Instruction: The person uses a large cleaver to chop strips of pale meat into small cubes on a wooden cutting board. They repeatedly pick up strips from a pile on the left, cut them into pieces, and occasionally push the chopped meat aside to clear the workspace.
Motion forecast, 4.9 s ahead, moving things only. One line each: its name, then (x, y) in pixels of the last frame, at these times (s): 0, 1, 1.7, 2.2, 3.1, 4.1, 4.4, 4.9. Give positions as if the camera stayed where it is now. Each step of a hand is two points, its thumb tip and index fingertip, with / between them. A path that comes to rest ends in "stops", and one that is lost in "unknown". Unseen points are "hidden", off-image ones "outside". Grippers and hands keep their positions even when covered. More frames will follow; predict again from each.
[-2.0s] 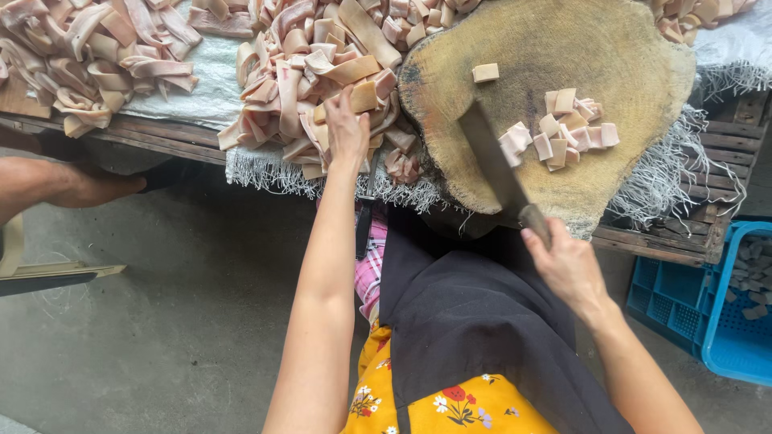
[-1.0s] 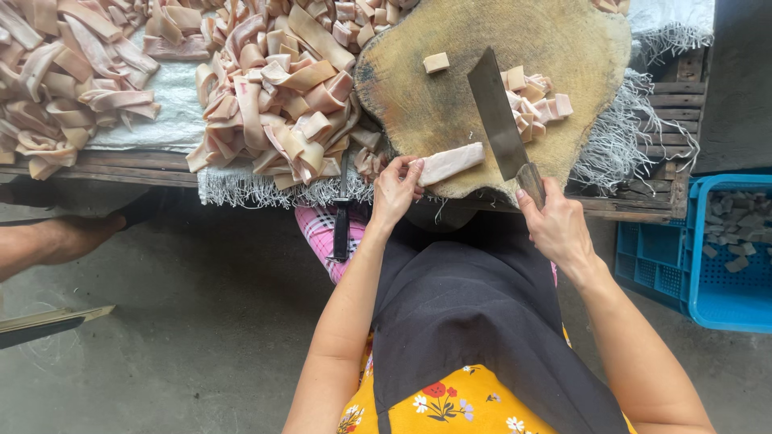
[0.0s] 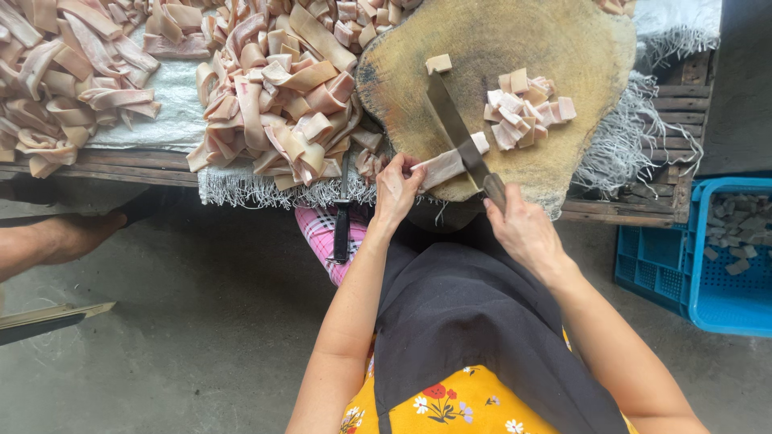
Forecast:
large steel cleaver: (460, 135) (448, 122) (481, 112) (451, 131) (497, 130) (484, 87) (486, 103) (464, 117)
cream-colored meat strip: (315, 125) (315, 125) (315, 125) (315, 125) (299, 122) (445, 165) (437, 166) (442, 162)
left hand: (422, 166)/(416, 163) (430, 160)/(424, 156) (451, 170)/(439, 138) (441, 163)/(434, 144) (301, 122)/(297, 116) (418, 174)/(412, 172) (418, 171)/(413, 170) (422, 170)/(419, 164)
right hand: (486, 201)/(505, 191) (477, 194)/(495, 181) (502, 185)/(517, 176) (482, 194)/(499, 188) (516, 192)/(530, 197) (500, 187)/(519, 176) (510, 182)/(528, 170) (497, 188)/(514, 179)

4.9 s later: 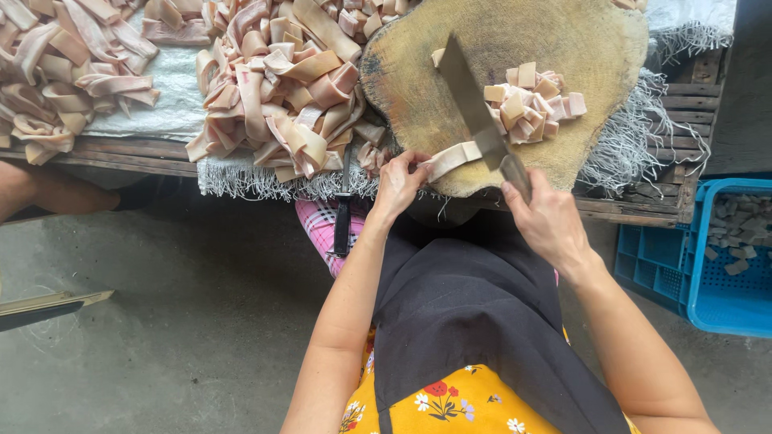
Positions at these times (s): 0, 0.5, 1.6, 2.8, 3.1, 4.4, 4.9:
large steel cleaver: (475, 112) (463, 122) (438, 163) (490, 83) (483, 95) (515, 134) (514, 130)
short pale meat strip: (308, 143) (308, 143) (301, 138) (460, 158) (451, 158) hidden hidden
wide pale pink meat strip: hidden hidden hidden (314, 145) (314, 145) (313, 127) (461, 140)
left hand: (429, 165)/(426, 159) (429, 164)/(426, 154) (310, 162)/(292, 149) (434, 160)/(430, 158) (436, 158)/(434, 156) (328, 136)/(315, 135) (460, 166)/(457, 127)
right hand: (506, 185)/(524, 177) (496, 191)/(510, 185) (478, 221)/(492, 209) (506, 186)/(525, 178) (511, 178)/(526, 174) (534, 199)/(554, 200) (532, 196)/(552, 198)

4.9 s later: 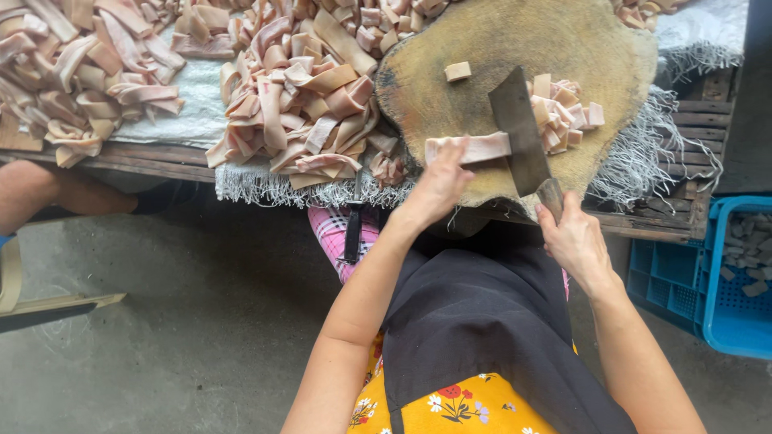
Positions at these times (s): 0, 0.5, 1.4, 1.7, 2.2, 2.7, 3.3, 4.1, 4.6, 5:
large steel cleaver: (522, 141) (518, 139) (500, 119) (482, 86) (526, 100) (481, 129) (472, 129) (484, 116) (471, 134) (535, 77)
wide pale pink meat strip: (470, 148) (474, 151) (431, 170) (440, 166) (451, 161) (438, 163) (446, 162) (450, 159) (437, 161) (459, 158)
left hand: (469, 175)/(467, 137) (452, 158)/(445, 146) (407, 176)/(402, 168) (417, 172)/(410, 166) (420, 171)/(414, 165) (415, 169)/(410, 164) (430, 164)/(423, 161) (428, 166)/(422, 158) (419, 163)/(414, 156) (442, 159)/(434, 155)
right hand: (538, 205)/(558, 208) (535, 206)/(553, 208) (522, 189)/(536, 184) (501, 193)/(523, 184) (536, 165)/(548, 172) (505, 196)/(522, 195) (495, 193)/(513, 190) (512, 186)/(526, 183) (499, 200)/(516, 194) (548, 173)/(566, 167)

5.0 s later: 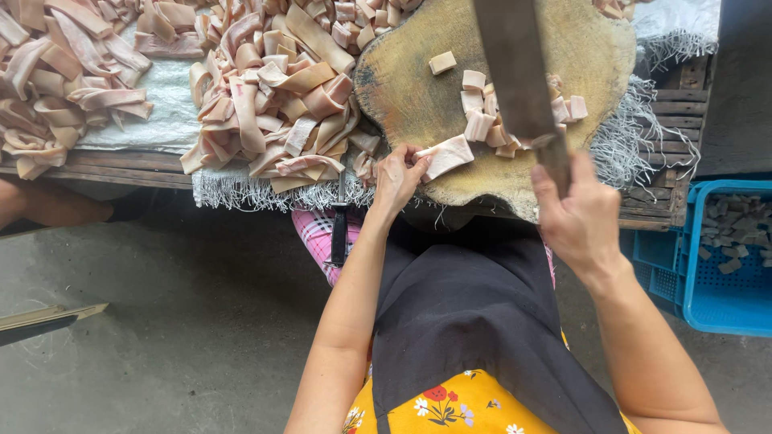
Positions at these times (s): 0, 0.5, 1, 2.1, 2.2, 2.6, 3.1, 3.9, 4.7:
large steel cleaver: (519, 72) (476, 118) (460, 131) (452, 94) (441, 135) (434, 108) (532, 84) (543, 60) (589, 47)
wide pale pink meat strip: (445, 157) (440, 158) (436, 154) (441, 157) (441, 157) (435, 160) (444, 132) hidden hidden
heap of chopped meat cubes: (507, 115) (507, 115) (507, 115) (507, 115) (507, 115) (507, 115) (507, 115) outside outside
left hand: (428, 157)/(420, 153) (426, 156)/(416, 153) (425, 150)/(418, 149) (404, 145)/(400, 132) (416, 152)/(412, 139) (432, 160)/(430, 148) (433, 139)/(429, 127) (507, 111)/(518, 64) outside
right hand: (536, 171)/(553, 163) (507, 187)/(520, 182) (488, 196)/(506, 189) (476, 193)/(497, 179) (467, 200)/(486, 192) (461, 170)/(478, 170) (555, 136)/(542, 149) (528, 143)/(546, 139) (575, 124)/(598, 116)

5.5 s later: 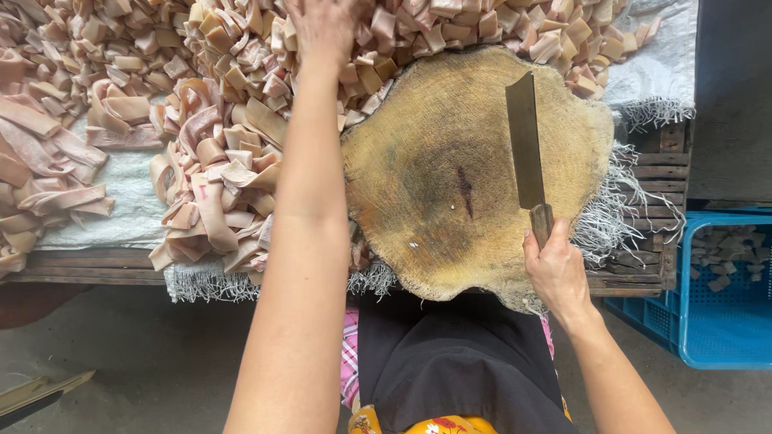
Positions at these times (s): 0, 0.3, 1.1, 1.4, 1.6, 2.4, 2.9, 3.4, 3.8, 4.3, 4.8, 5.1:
large steel cleaver: (527, 149) (532, 148) (519, 148) (520, 156) (522, 167) (513, 153) (511, 153) (511, 164) (506, 159) (519, 155) (532, 221) (537, 211)
long pale pink meat strip: hidden hidden hidden hidden hidden (257, 171) (449, 238) (442, 235) (441, 240) (450, 243) stops
right hand: (529, 231)/(551, 228) (533, 230)/(554, 227) (523, 225)/(547, 219) (522, 230)/(547, 224) (523, 244)/(547, 241) (514, 218)/(542, 210) (517, 221)/(540, 214) (518, 228)/(542, 222) (516, 225)/(543, 216) (531, 225)/(556, 216) (544, 298)/(570, 293) (548, 289)/(574, 287)

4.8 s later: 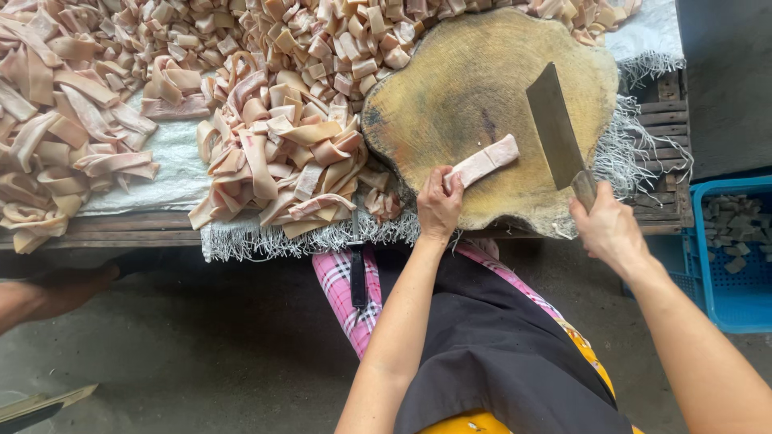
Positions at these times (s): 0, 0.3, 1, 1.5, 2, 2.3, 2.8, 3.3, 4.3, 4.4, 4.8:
large steel cleaver: (557, 133) (560, 127) (551, 128) (500, 146) (489, 158) (513, 97) (526, 97) (517, 99) (480, 149) (495, 126) (472, 184)
long pale pink meat strip: (484, 163) (488, 161) (474, 177) (458, 186) (450, 197) (460, 186) (466, 183) (467, 181) (463, 183) (469, 179) hidden
left hand: (456, 174)/(449, 170) (463, 177)/(455, 171) (449, 189)/(444, 184) (431, 201)/(423, 193) (428, 206)/(422, 199) (440, 199)/(432, 192) (450, 192)/(443, 185) (452, 188)/(448, 180) (453, 186)/(447, 174) (435, 184)/(430, 173) (358, 155)/(350, 136)
right hand: (572, 198)/(594, 197) (574, 193)/(597, 194) (566, 189)/(582, 192) (533, 211)/(544, 199) (524, 215)/(540, 207) (537, 201)/(550, 187) (549, 196)/(563, 185) (547, 198)/(559, 186) (518, 215)/(532, 207) (529, 212)/(540, 200) (517, 239)/(527, 227)

